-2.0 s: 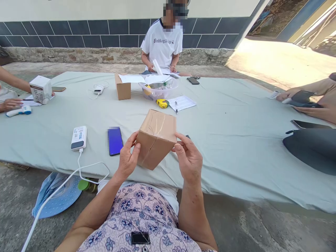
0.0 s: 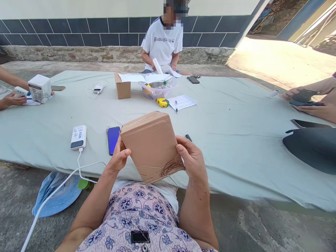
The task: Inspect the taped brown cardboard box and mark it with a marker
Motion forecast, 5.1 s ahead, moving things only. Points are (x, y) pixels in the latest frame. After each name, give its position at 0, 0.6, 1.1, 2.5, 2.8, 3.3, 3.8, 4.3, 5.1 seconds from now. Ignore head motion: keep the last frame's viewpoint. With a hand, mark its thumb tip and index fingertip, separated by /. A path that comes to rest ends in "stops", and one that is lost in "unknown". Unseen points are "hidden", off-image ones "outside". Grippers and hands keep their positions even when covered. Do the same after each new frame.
taped brown cardboard box: (151, 146) (144, 148) (152, 152) (175, 141) (172, 140) (156, 132) (159, 136) (167, 150) (155, 136)
left hand: (131, 149)/(131, 127) (120, 139)/(128, 126) (123, 130)/(133, 123) (147, 170)/(147, 134) (145, 159)/(147, 136) (133, 138)/(140, 136) (135, 141)/(142, 138) (137, 149)/(147, 148) (134, 142)/(144, 144)
right hand: (177, 143)/(171, 137) (170, 165)/(169, 131) (173, 155)/(169, 128) (203, 138)/(186, 132) (200, 137)/(181, 130) (176, 148)/(178, 126) (181, 146)/(179, 127) (204, 137)/(190, 137) (180, 117)/(177, 116)

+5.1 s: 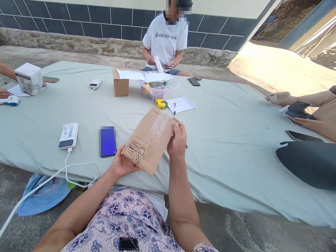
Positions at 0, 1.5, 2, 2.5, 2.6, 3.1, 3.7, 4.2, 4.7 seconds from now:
taped brown cardboard box: (149, 140) (150, 140) (148, 139) (143, 137) (143, 137) (143, 139) (150, 147) (149, 151) (147, 152)
left hand: (127, 144)/(138, 147) (128, 145)/(140, 147) (126, 145)/(138, 147) (124, 146)/(136, 146) (125, 148)/(136, 147) (118, 146)/(133, 141) (133, 152)/(130, 140) (133, 159)/(128, 145) (130, 158)/(126, 145)
right hand: (177, 123)/(173, 120) (169, 129)/(167, 121) (166, 132)/(170, 123) (154, 154)/(161, 134) (157, 154)/(161, 134) (163, 149)/(163, 140) (158, 151)/(168, 135) (161, 151)/(166, 138) (157, 152)/(164, 140)

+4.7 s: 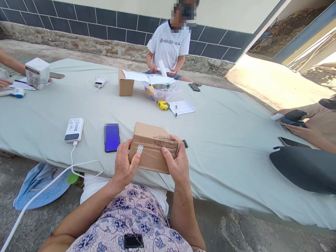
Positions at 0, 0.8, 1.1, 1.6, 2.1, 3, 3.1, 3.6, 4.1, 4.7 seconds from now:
taped brown cardboard box: (154, 146) (152, 146) (152, 146) (154, 146) (153, 146) (153, 146) (152, 146) (153, 131) (150, 128) (150, 128)
black marker: hidden hidden hidden (210, 158) hidden (190, 141) (180, 138) (178, 142) stops
left hand: (138, 151)/(134, 140) (135, 149)/(130, 139) (135, 149)/(130, 139) (137, 149)/(132, 139) (137, 149)/(132, 139) (134, 148)/(131, 139) (133, 148)/(131, 139) (136, 137)/(133, 129) (136, 140)/(133, 132) (133, 142)/(132, 134)
right hand: (164, 147)/(170, 136) (170, 148)/(170, 144) (171, 150)/(168, 148) (205, 160)/(204, 154) (183, 165)/(179, 159) (182, 143)/(181, 138) (173, 143)/(174, 138) (169, 149)/(172, 145) (170, 148)/(172, 145) (161, 147)/(160, 143)

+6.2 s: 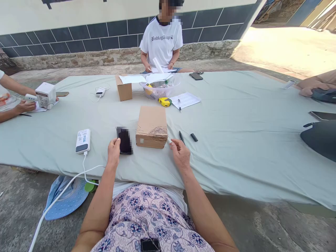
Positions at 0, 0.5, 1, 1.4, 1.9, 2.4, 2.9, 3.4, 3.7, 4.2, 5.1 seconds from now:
smartphone with blue screen: (124, 141) (124, 142) (142, 147) (155, 158) (153, 156) (157, 153) (156, 154) (123, 140) (115, 141) (113, 143) (113, 143)
left hand: (118, 138)/(119, 140) (117, 143)/(117, 141) (132, 152)/(132, 145) (146, 161)/(145, 154) (144, 159)/(143, 153) (148, 157)/(146, 151) (147, 158)/(146, 151) (116, 145)/(115, 140) (109, 142)/(108, 139) (132, 135)/(125, 127) (139, 134)/(140, 133)
right hand: (172, 142)/(171, 141) (170, 143)/(169, 142) (176, 148)/(169, 145) (159, 175)/(161, 161) (156, 175)/(159, 158) (159, 172)/(162, 157) (159, 172)/(162, 157) (176, 158)/(177, 151) (187, 132)/(187, 128) (186, 136)/(184, 133) (168, 145)/(166, 141)

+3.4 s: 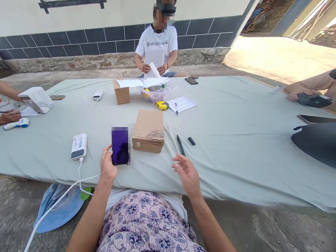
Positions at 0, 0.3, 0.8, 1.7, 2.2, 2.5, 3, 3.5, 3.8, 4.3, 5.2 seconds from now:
taped brown cardboard box: (148, 131) (148, 131) (148, 131) (149, 133) (148, 133) (153, 138) (157, 140) (154, 148) (143, 143) (147, 142) (151, 150)
smartphone with blue screen: (120, 146) (112, 146) (110, 149) stops
left hand: (114, 151)/(112, 145) (106, 147)/(105, 144) (130, 140)/(123, 131) (137, 139)/(138, 137) (132, 141)/(137, 139) (133, 145)/(142, 143) (125, 140)/(125, 136) (151, 136)/(154, 130) (133, 132)/(134, 127) (133, 137)/(134, 135) (134, 142)/(138, 135)
right hand: (175, 163)/(175, 155) (184, 136)/(184, 132) (184, 140)/(182, 137) (166, 150)/(164, 145) (169, 147)/(168, 140) (178, 138)/(174, 132) (177, 121)/(170, 120) (172, 136)/(164, 135) (162, 141)/(164, 129) (163, 143)/(164, 133) (178, 141)/(174, 134)

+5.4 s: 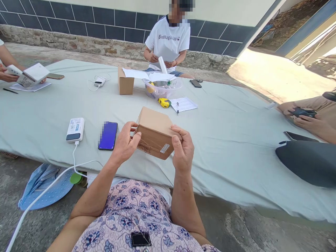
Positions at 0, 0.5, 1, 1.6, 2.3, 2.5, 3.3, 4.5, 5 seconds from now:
taped brown cardboard box: (156, 133) (155, 135) (152, 134) (147, 138) (147, 137) (147, 135) (152, 142) (147, 122) (158, 122)
left hand: (139, 133)/(139, 128) (151, 136)/(137, 135) (144, 130)/(132, 131) (142, 129)/(129, 114) (156, 154)/(137, 118) (156, 151)/(138, 120) (133, 145)/(130, 122) (113, 114)/(124, 114) (130, 120)/(133, 122)
right hand: (174, 135)/(172, 129) (157, 137)/(166, 136) (163, 137)/(165, 135) (160, 139)/(159, 137) (155, 141)/(155, 139) (154, 141)/(153, 139) (184, 135)/(178, 134) (179, 137)/(182, 123) (144, 145)/(176, 120)

